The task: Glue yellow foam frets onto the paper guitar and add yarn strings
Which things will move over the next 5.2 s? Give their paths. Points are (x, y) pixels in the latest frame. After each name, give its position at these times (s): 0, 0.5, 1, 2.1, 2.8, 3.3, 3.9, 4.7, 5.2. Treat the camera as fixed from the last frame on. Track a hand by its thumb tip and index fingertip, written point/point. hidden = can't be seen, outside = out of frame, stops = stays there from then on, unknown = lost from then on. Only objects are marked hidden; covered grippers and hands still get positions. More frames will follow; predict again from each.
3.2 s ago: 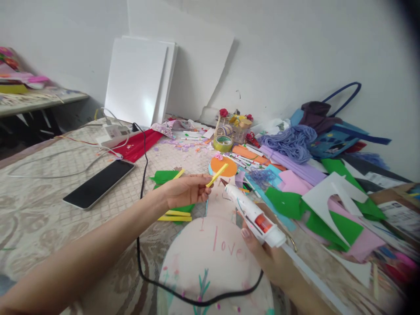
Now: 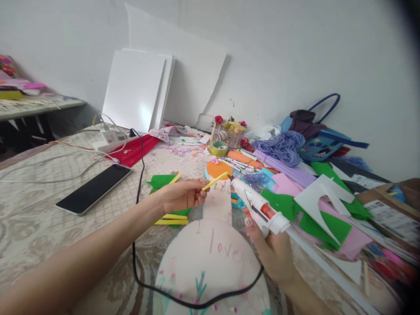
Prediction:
white hot glue gun: (260, 207) (262, 206) (262, 205) (254, 210) (247, 215) (254, 208) (248, 216) (248, 215) (256, 209)
right hand: (246, 220)/(244, 212) (248, 217)/(249, 224) (249, 215)/(252, 230) (243, 222)/(240, 220) (237, 229)/(237, 231) (243, 220)/(240, 213) (238, 230)/(237, 228) (238, 229)/(238, 230) (244, 221)/(247, 230)

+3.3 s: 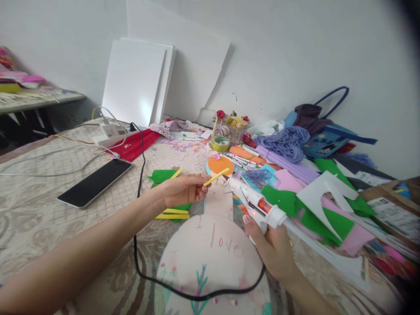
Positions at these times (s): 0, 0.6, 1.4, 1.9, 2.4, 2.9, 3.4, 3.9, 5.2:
white hot glue gun: (257, 204) (249, 211) (249, 211) (258, 205) (266, 201) (274, 204) (289, 222) (293, 217) (287, 215)
yellow foam strip: (217, 177) (217, 177) (216, 177) (216, 176) (216, 178) (215, 179) (223, 193) stops
left hand: (211, 181)/(207, 180) (210, 183)/(210, 181) (211, 182)/(210, 181) (210, 182)/(209, 181) (210, 182)/(208, 181) (211, 183)/(208, 182) (211, 191)/(218, 189) (216, 190)/(220, 187) (211, 189)/(214, 185)
right hand: (245, 215)/(241, 209) (240, 225)/(238, 223) (239, 225)/(240, 226) (245, 216)/(248, 225) (251, 210)/(254, 228) (260, 210)/(251, 217) (270, 226)/(258, 231) (274, 221)/(263, 221) (266, 221)/(263, 235)

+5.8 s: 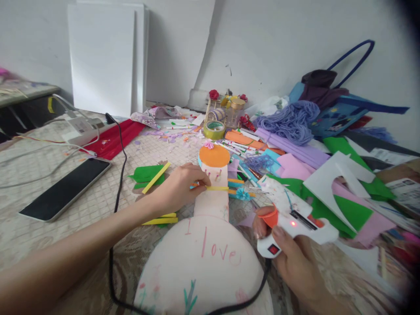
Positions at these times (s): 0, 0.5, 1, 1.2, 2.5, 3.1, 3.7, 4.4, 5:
white hot glue gun: (294, 217) (294, 217) (294, 216) (295, 217) (295, 217) (295, 217) (289, 213) (300, 233) (293, 223)
left hand: (204, 186)/(209, 189) (204, 184)/(209, 188) (204, 182)/(209, 186) (204, 181)/(210, 185) (205, 183)/(210, 186) (204, 183)/(209, 187) (205, 183)/(209, 188) (206, 183)/(209, 188) (203, 181)/(208, 180)
right hand: (265, 225)/(262, 239) (266, 222)/(262, 240) (267, 221)/(261, 235) (269, 223)/(262, 237) (268, 222)/(259, 228) (267, 223)/(260, 232) (265, 223)/(260, 237) (277, 244)/(272, 246) (273, 238)/(263, 222)

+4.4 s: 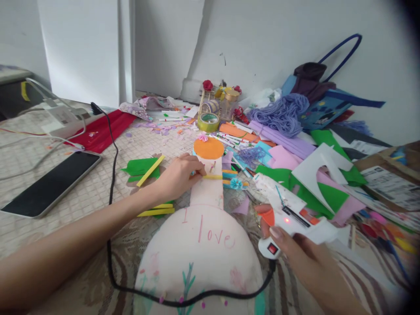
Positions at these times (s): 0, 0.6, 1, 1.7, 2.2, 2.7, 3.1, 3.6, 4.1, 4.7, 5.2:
white hot glue gun: (287, 215) (282, 207) (270, 184) (264, 183) (262, 181) (262, 182) (262, 182) (253, 178) (247, 177) stops
left hand: (201, 174)/(204, 179) (199, 172)/(203, 172) (188, 169)/(191, 172) (199, 195)/(203, 196) (203, 197)/(205, 195) (204, 197)/(205, 196) (195, 184)/(200, 181) (187, 185)/(200, 177) (188, 187)/(200, 179) (188, 188)/(200, 179) (194, 192)/(198, 190)
right hand: (267, 226)/(262, 229) (264, 221)/(255, 208) (263, 190)/(245, 189) (244, 190)/(237, 187) (245, 188)/(238, 185) (244, 188)/(238, 186) (246, 189)/(239, 186) (238, 184)/(230, 181) (233, 182)/(225, 178) stops

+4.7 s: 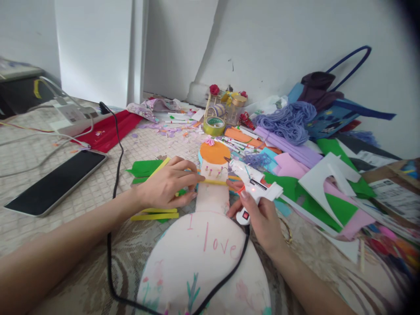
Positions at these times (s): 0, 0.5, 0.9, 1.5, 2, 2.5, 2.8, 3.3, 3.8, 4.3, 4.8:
white hot glue gun: (253, 185) (254, 185) (251, 184) (257, 187) (269, 192) (270, 192) (271, 192) (270, 192) (271, 193) (271, 192) (258, 188)
left hand: (195, 193)/(206, 184) (201, 198)/(205, 195) (201, 199)/(211, 192) (202, 200)/(204, 197) (210, 203)/(210, 199) (210, 204)/(209, 199) (209, 205)/(210, 200) (209, 205)/(209, 200) (203, 192)/(209, 188) (196, 191)/(201, 191) (197, 191)/(209, 186)
right hand: (241, 190)/(232, 187) (243, 191)/(231, 187) (240, 191)/(230, 187) (244, 193)/(231, 209) (253, 199)/(237, 218) (253, 200)/(238, 218) (254, 201)/(238, 218) (254, 200)/(238, 218) (255, 201)/(239, 219) (254, 201)/(239, 220) (246, 194)/(232, 190)

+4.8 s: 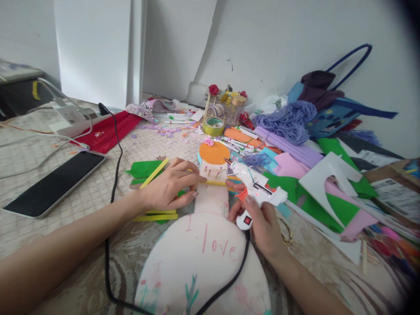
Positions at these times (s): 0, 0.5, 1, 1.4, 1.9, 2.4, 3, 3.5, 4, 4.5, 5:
white hot glue gun: (257, 188) (253, 187) (259, 190) (278, 194) (278, 200) (275, 203) (274, 204) (277, 201) (288, 205) stops
yellow foam strip: (159, 212) (159, 212) (159, 212) (159, 212) (159, 212) (159, 212) (159, 199) (192, 190) (216, 195) (214, 200) (216, 199)
left hand: (196, 192)/(208, 187) (197, 193)/(207, 188) (196, 191)/(203, 186) (185, 165)/(186, 167) (145, 178)/(143, 180) (145, 209)/(147, 210) (139, 205)/(139, 206) (175, 198)/(175, 196) (199, 196)/(203, 196) (193, 198)/(197, 196) (195, 197)/(197, 200)
right hand: (245, 195)/(231, 191) (242, 194)/(230, 191) (248, 197)/(233, 193) (267, 205)/(248, 200) (267, 210)/(247, 202) (264, 212)/(246, 207) (263, 210)/(243, 207) (268, 211)/(247, 205) (278, 211)/(254, 205) stops

